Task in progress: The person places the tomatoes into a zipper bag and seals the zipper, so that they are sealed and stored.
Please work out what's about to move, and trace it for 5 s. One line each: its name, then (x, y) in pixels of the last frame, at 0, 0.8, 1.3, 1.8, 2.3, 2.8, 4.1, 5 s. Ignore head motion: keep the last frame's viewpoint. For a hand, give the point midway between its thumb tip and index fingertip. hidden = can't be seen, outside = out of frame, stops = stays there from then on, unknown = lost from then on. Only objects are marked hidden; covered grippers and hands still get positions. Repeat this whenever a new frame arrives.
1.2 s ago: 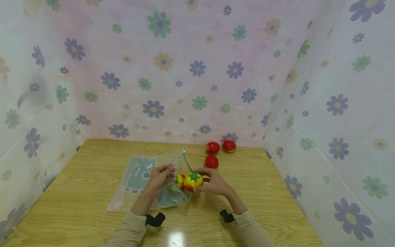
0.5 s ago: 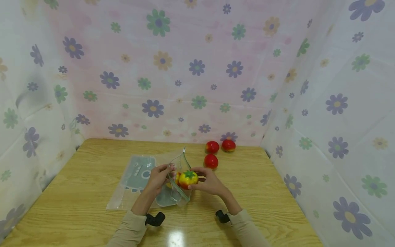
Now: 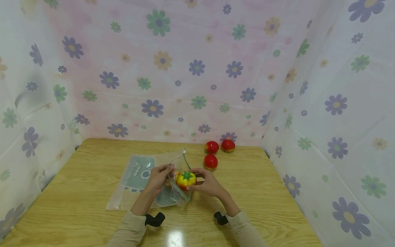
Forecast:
yellow-red tomato with green stem: (186, 180) (186, 180) (185, 180) (185, 179) (184, 180) (184, 179) (182, 180) (178, 180)

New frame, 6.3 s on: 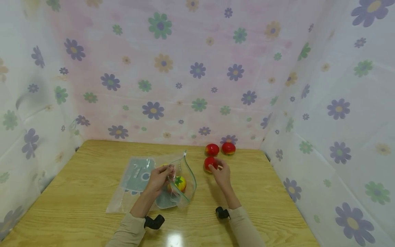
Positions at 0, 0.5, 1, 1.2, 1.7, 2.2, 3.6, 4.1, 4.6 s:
round red tomato: (210, 164) (210, 164) (211, 164) (211, 164) (210, 164) (211, 164) (205, 166) (203, 168) (200, 172)
right hand: (215, 162) (218, 163) (215, 164) (214, 164) (215, 164) (215, 164) (210, 167) (208, 169) (205, 173)

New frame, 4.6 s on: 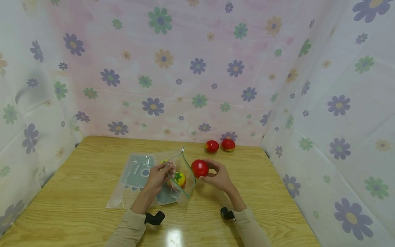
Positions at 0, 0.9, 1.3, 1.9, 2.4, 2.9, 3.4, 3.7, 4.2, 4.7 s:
round red tomato: (200, 169) (195, 176) (193, 178) (190, 179) stops
right hand: (204, 169) (199, 177) (197, 179) (195, 180) (191, 180) stops

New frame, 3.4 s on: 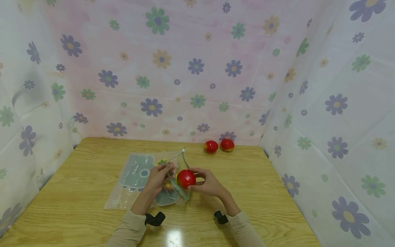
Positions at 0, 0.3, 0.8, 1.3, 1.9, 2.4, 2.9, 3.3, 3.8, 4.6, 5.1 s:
right hand: (191, 180) (191, 180) (190, 179) (191, 178) (192, 180) (190, 181) (188, 180) (187, 180) (185, 182) stops

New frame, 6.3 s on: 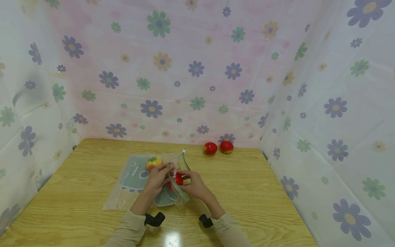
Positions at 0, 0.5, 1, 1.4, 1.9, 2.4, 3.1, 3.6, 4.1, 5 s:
right hand: (179, 180) (181, 179) (194, 169) (200, 167) (206, 167) (213, 161) (220, 153) (219, 150) stops

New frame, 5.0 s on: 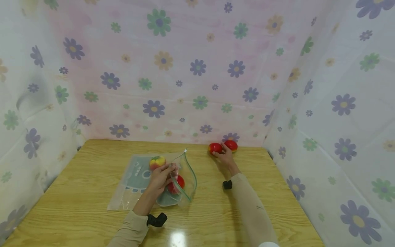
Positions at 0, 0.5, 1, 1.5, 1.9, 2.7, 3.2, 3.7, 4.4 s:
red tomato with yellow patch: (215, 149) (214, 151) (209, 155) (207, 162) (204, 165) (202, 167) (199, 168) (195, 175) (191, 186)
right hand: (222, 147) (219, 151) (215, 155) (212, 161) (208, 164) (206, 166) (205, 167) (201, 174) (196, 183)

